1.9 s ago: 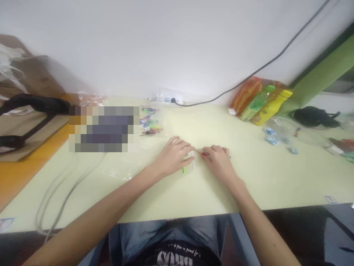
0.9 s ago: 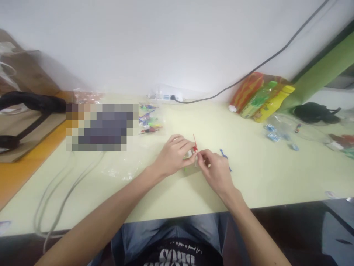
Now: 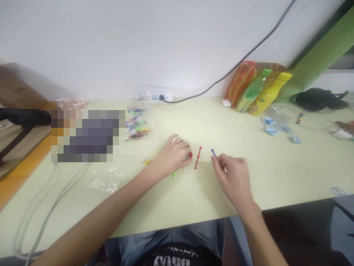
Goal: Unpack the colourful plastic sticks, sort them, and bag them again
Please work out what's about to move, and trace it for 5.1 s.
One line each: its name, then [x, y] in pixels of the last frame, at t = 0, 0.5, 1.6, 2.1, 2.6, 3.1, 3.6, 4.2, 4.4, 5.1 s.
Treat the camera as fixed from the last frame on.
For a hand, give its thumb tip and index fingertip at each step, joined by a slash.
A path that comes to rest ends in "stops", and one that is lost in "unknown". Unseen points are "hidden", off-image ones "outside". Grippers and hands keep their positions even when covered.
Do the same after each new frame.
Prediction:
blue plastic stick: [214, 154] [210, 156] [228, 148] [216, 159] stops
yellow plastic stick: hidden [156, 163] [156, 163] [156, 163] [156, 163] [156, 163] [154, 169] [149, 162] [147, 162] [149, 159]
blue suction cup piece: hidden [207, 155] [207, 153] [203, 149] stops
yellow suction cup piece: [147, 162] [147, 162] [147, 162] [147, 162] [146, 158] [147, 160] [149, 159] [149, 156] [148, 155] [149, 159]
left hand: [191, 158]/[190, 156] [206, 161]/[206, 151] [209, 158]/[204, 157] [188, 157]/[193, 151] [150, 165]/[154, 159] [145, 163]/[152, 158] [147, 161]/[151, 160] [149, 161]/[150, 153] [147, 160]/[149, 153] [149, 164]/[150, 157]
right hand: [211, 159]/[216, 170] [216, 162]/[217, 168] [230, 156]/[234, 166] [224, 159]/[233, 173] [158, 154]/[161, 156] [156, 163]/[158, 167] [153, 163]/[155, 168] [152, 158]/[152, 160] [146, 159]/[153, 157] [151, 159]/[150, 159]

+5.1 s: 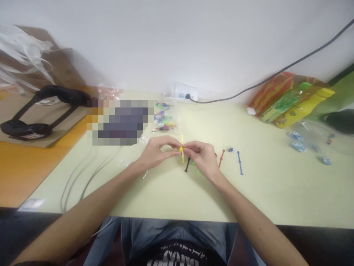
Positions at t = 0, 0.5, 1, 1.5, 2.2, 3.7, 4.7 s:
yellow plastic stick: [183, 149] [181, 149] [180, 150] [180, 150] [173, 158] [171, 163] [171, 163]
black plastic stick: [188, 165] [188, 165] [188, 165] [188, 165] [188, 165] [189, 160] [185, 149]
yellow suction cup piece: [181, 149] [181, 148] [180, 148] [180, 146] [174, 155] hidden hidden
black suction cup piece: [188, 153] [188, 153] [188, 153] [188, 153] [190, 153] [180, 148] [180, 147]
left hand: [182, 154]/[182, 148] [180, 152]/[182, 147] [178, 152]/[181, 148] [180, 150]/[181, 145] [174, 159]/[175, 156] [179, 152]/[181, 148] [179, 153]/[181, 145]
right hand: [184, 149]/[181, 149] [186, 152]/[181, 139] [186, 156]/[180, 138] [198, 144]/[191, 135] [188, 157]/[189, 155] [192, 157]/[190, 161] [184, 150]/[190, 144]

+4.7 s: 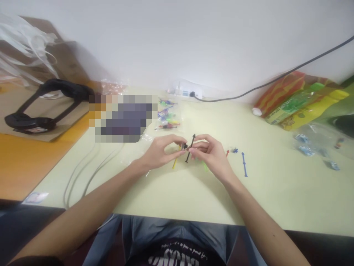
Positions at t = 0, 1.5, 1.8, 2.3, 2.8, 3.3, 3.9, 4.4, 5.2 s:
black plastic stick: [190, 149] [190, 152] [190, 148] [185, 155] [186, 159] stops
black suction cup piece: [184, 146] [187, 151] [187, 148] [183, 153] [183, 154] hidden hidden hidden hidden
green suction cup piece: [200, 157] [200, 157] [200, 157] [200, 156] [199, 156] [194, 152] [187, 147] stops
left hand: [184, 152]/[186, 144] [186, 158]/[188, 150] [185, 153]/[188, 147] [184, 159]/[185, 153] [184, 162]/[186, 151] [188, 163]/[195, 160] [184, 153]/[187, 147] [185, 152]/[191, 144] [185, 153]/[188, 147]
right hand: [190, 149]/[194, 143] [189, 151]/[193, 154] [199, 141]/[205, 144] [195, 167]/[193, 152] [194, 162]/[190, 153] [188, 164]/[189, 145] [198, 157]/[198, 155] [199, 158]/[193, 155] [203, 156]/[198, 157]

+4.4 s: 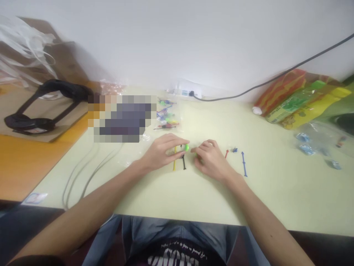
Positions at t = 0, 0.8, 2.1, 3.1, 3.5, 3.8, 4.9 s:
green plastic stick: [202, 162] [199, 163] [191, 164] [189, 161] [188, 164] stops
white plastic stick: [212, 165] [212, 165] [212, 165] [212, 165] [212, 165] [212, 165] [202, 152]
green suction cup piece: [186, 148] [186, 148] [191, 159] stops
white suction cup piece: hidden hidden hidden [206, 156] [200, 156] stops
left hand: [184, 152]/[190, 144] [184, 153]/[187, 148] [190, 163]/[193, 158] [191, 162]/[196, 152] [195, 166]/[201, 164] [192, 161]/[198, 156] [196, 162]/[201, 154]
right hand: [198, 158]/[192, 155] [202, 156]/[197, 157] [194, 157]/[196, 158] [203, 159]/[203, 157] [196, 168]/[196, 165] [205, 158]/[208, 155] [204, 153]/[206, 155]

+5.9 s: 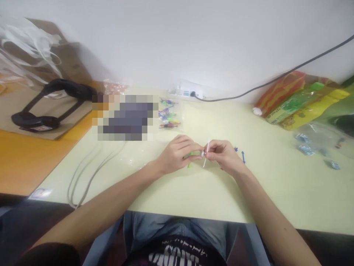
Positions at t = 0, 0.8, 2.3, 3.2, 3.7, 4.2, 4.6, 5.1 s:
right hand: [204, 155]/[206, 155] [205, 154]/[206, 154] [207, 155]/[206, 153] [204, 156]/[206, 154] [203, 156]/[206, 155] [208, 151]/[209, 152] [228, 142]/[231, 143] [217, 157]/[216, 156]

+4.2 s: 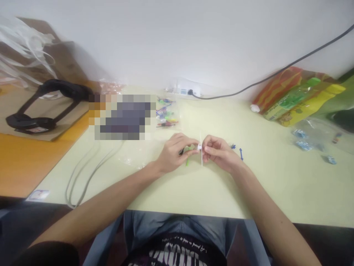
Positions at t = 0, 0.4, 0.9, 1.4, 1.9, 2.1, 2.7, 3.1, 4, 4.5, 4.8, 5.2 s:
red plastic stick: hidden [223, 158] [223, 158] [223, 158] [223, 158] [223, 158] [224, 157] [228, 157] [218, 139] [209, 145] [204, 149] [203, 151]
white plastic stick: [201, 149] [199, 148] [198, 156] [196, 162] stops
red suction cup piece: hidden [216, 151] [216, 150] [209, 150] [204, 156] [202, 159] [200, 153] [201, 154] [196, 146] [198, 149] stops
left hand: [199, 152]/[199, 146] [198, 153]/[197, 148] [196, 155]/[196, 151] [200, 158]/[206, 146] [202, 162]/[204, 160] [202, 162]/[202, 159] [199, 157]/[203, 152] [200, 159]/[204, 154] [196, 152]/[198, 146] [199, 153]/[200, 148] stops
right hand: [204, 149]/[206, 150] [225, 139]/[228, 140] [215, 154]/[214, 154] [210, 154]/[210, 143] [202, 166]/[201, 151] [215, 151]/[218, 151] [226, 155]/[226, 159] [230, 155]/[228, 159] [216, 141]/[220, 136] [208, 145]/[209, 145] [204, 149]/[203, 149] [204, 151]/[202, 151]

